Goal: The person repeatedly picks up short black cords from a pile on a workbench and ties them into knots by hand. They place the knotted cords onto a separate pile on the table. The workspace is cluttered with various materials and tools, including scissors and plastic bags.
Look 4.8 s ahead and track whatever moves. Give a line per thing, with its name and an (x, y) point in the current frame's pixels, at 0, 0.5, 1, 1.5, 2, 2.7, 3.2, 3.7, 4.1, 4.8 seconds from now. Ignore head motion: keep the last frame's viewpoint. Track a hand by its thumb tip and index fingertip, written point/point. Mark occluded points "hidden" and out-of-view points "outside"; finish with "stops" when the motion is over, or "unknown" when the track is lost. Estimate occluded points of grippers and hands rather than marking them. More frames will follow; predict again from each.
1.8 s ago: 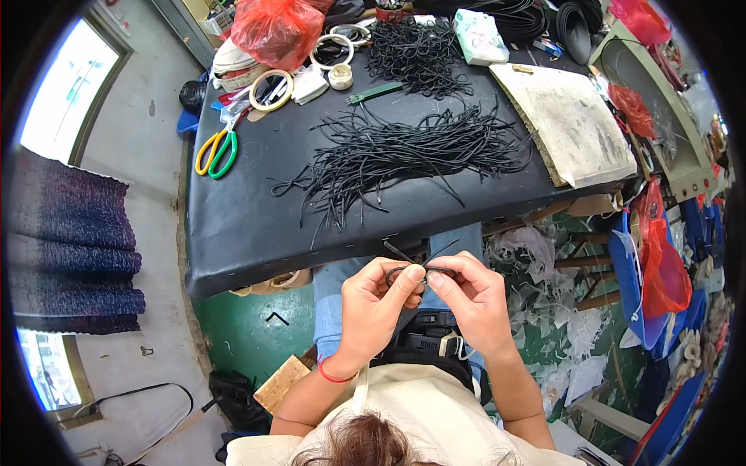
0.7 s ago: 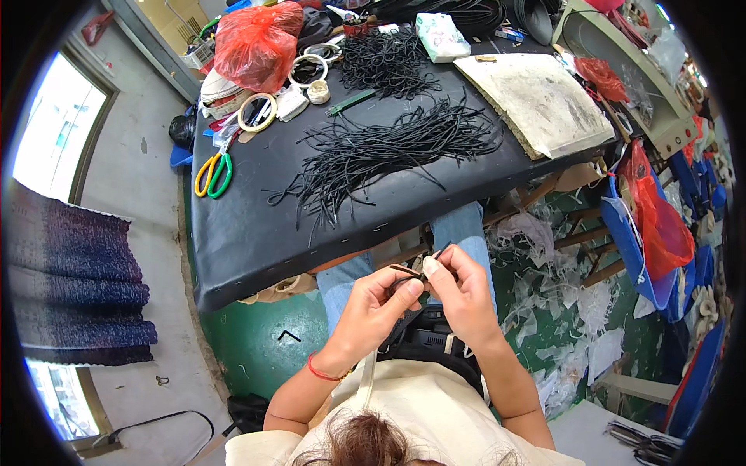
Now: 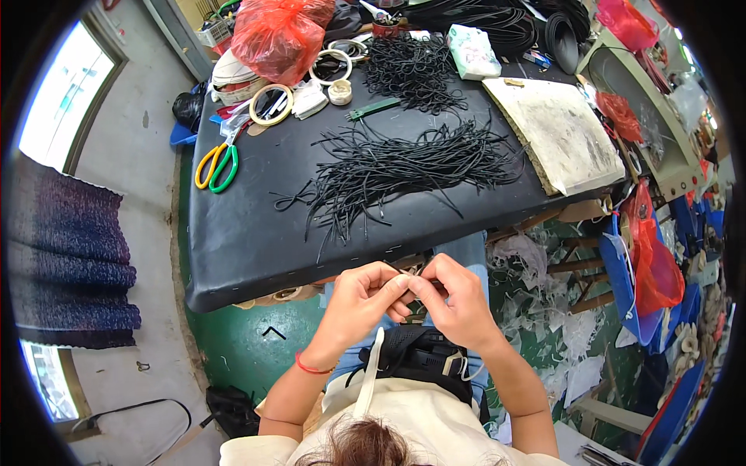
short black cord: (410, 277) (395, 249) (376, 237) (261, 195) (253, 173) stops
black cord bow: (294, 200) (294, 200) (294, 200) (299, 194) (278, 164) stops
short black cord: hidden hidden hidden hidden hidden (406, 207) (370, 221) (382, 231) (376, 230) (388, 234)
left hand: (406, 279)/(412, 283) (385, 257)/(392, 250) (367, 240)/(374, 242) (298, 209)/(285, 183) (334, 166)/(333, 138) (380, 235)/(389, 235) (364, 219)/(375, 216) (373, 231)/(384, 231) (368, 234)/(374, 234) (379, 242)/(385, 229)
right hand: (418, 274)/(424, 284) (410, 254)/(408, 251) (402, 226)/(389, 238) (419, 169)/(412, 145) (432, 155)/(431, 142) (427, 193)/(428, 181) (394, 241)/(380, 218) (397, 233)/(391, 215) (415, 240)/(404, 226) (398, 255)/(386, 245)

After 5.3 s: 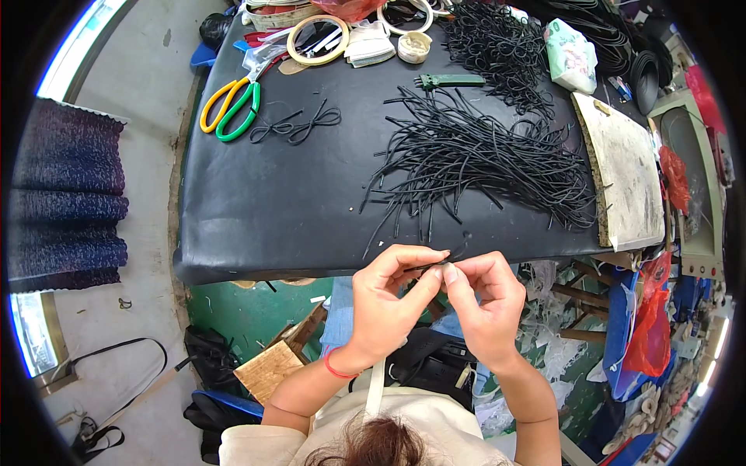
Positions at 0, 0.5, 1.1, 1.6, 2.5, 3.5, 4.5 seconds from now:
short black cord: (445, 261) (449, 284) (444, 299) (443, 286) (434, 300) (447, 292) (446, 289)
left hand: (439, 274)/(433, 250) (443, 299)/(440, 279) (436, 308)/(438, 293) (430, 293)/(434, 286) (425, 312)/(432, 297) (438, 304)/(440, 291) (435, 288)/(445, 276)
right hand: (443, 273)/(454, 273) (457, 263)/(458, 264) (457, 272)/(449, 290) (455, 267)/(458, 281) (443, 280)/(453, 288) (450, 275)/(459, 285) (456, 275)/(459, 287)

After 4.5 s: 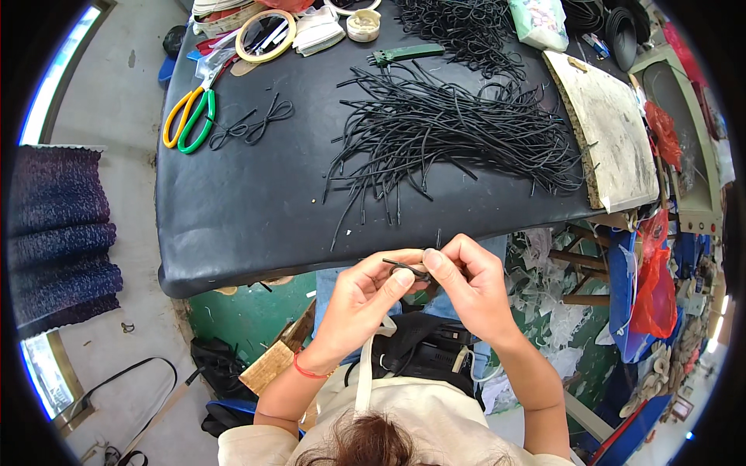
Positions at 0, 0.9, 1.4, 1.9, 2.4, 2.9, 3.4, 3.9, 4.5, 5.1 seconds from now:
short black cord: (422, 274) (437, 262) (427, 264) (422, 262) (422, 260) (414, 254) (273, 152) stops
short black cord: hidden hidden hidden hidden hidden hidden hidden hidden (461, 152) (460, 195)
left hand: (410, 274)/(421, 259) (419, 277)/(419, 264) (409, 267)/(403, 262) (398, 256)/(413, 245) (397, 253)/(412, 255) (396, 251)/(408, 247) (345, 189)/(336, 164) (398, 172)/(392, 139) (436, 177)/(448, 153) (416, 241)/(424, 239)
right hand: (431, 257)/(437, 269) (436, 266)/(438, 261) (424, 267)/(425, 258) (453, 245)/(433, 253) (454, 241)/(432, 254) (464, 229)/(423, 241) (442, 156)/(428, 132) (471, 149)/(474, 129) (475, 172)/(472, 148) (499, 175)/(514, 154)

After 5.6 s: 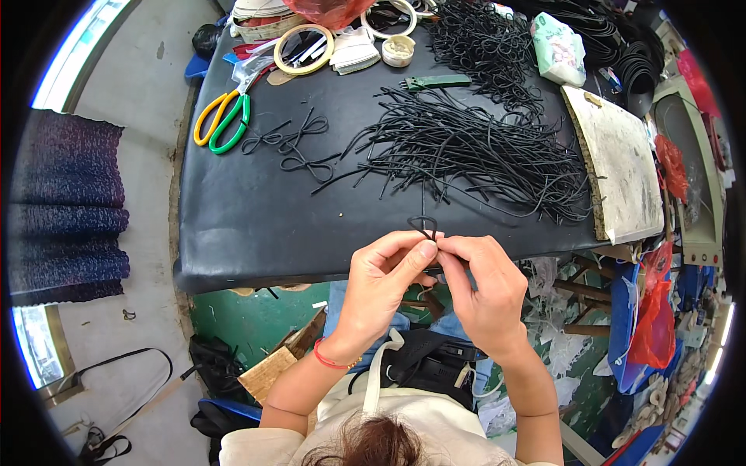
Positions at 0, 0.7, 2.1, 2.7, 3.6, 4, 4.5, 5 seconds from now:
short black cord: (428, 235) (425, 241) (435, 252) (440, 276) (458, 290) (450, 254) (457, 279) (435, 248)
left hand: (425, 243)/(434, 242) (419, 252)/(426, 254) (428, 261)/(428, 244) (432, 292)/(434, 250) (445, 300)/(453, 291) (449, 265)/(449, 240) (450, 281)/(457, 281) (434, 260)/(439, 245)
right hand: (446, 255)/(444, 236) (449, 262)/(450, 243) (439, 266)/(444, 262) (451, 247)/(450, 251) (468, 245)/(469, 272) (478, 240)/(468, 246) (467, 238)/(454, 263) (474, 255)/(463, 242)

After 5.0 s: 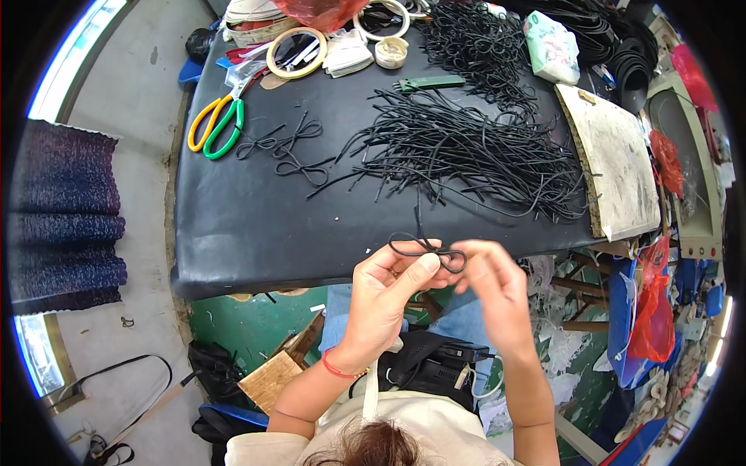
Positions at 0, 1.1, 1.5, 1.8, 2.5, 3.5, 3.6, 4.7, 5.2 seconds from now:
short black cord: (431, 250) (444, 270) (441, 272) (434, 267) (297, 164) stops
short black cord: hidden hidden hidden hidden (449, 249) (410, 239) (393, 236) (428, 262) (428, 267)
left hand: (431, 262)/(436, 247) (440, 277)/(445, 265) (434, 273)/(439, 265) (424, 268)/(426, 268) (419, 260)/(430, 244) (399, 235)/(415, 235) (392, 228)/(405, 235) (419, 266)/(426, 248) (421, 273)/(420, 251)
right hand: (471, 256)/(459, 244) (456, 257)/(457, 268) (477, 248)/(456, 274) (444, 272)/(443, 276) (466, 249)/(472, 235) (444, 265)/(442, 247) (457, 267)/(456, 250) (441, 295)/(429, 274) (432, 277)/(436, 277)

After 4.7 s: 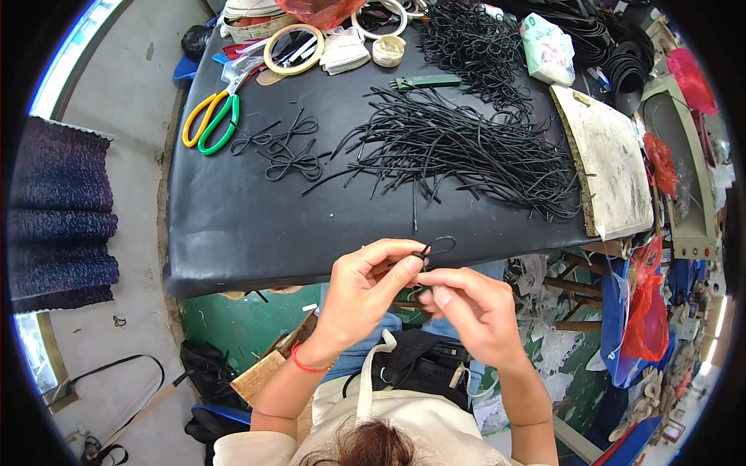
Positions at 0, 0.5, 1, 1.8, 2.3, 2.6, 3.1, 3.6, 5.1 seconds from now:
short black cord: (424, 259) (425, 263) (429, 282) (440, 282) (439, 287) (439, 267) (428, 247) (432, 277) (432, 261)
left hand: (416, 263)/(422, 245) (417, 270)/(416, 247) (426, 290)/(417, 244) (432, 297)/(431, 285) (433, 297)/(436, 291) (431, 285)/(430, 267) (429, 264)/(436, 256) (430, 277)/(434, 271) (428, 267)/(430, 270)
right hand: (437, 292)/(426, 271) (429, 274)/(432, 274) (439, 256)/(440, 256) (449, 252)/(448, 268) (445, 261)/(456, 286) (452, 238)/(453, 264) (446, 250)/(441, 238) (446, 250)/(437, 259) (444, 269)/(439, 266)

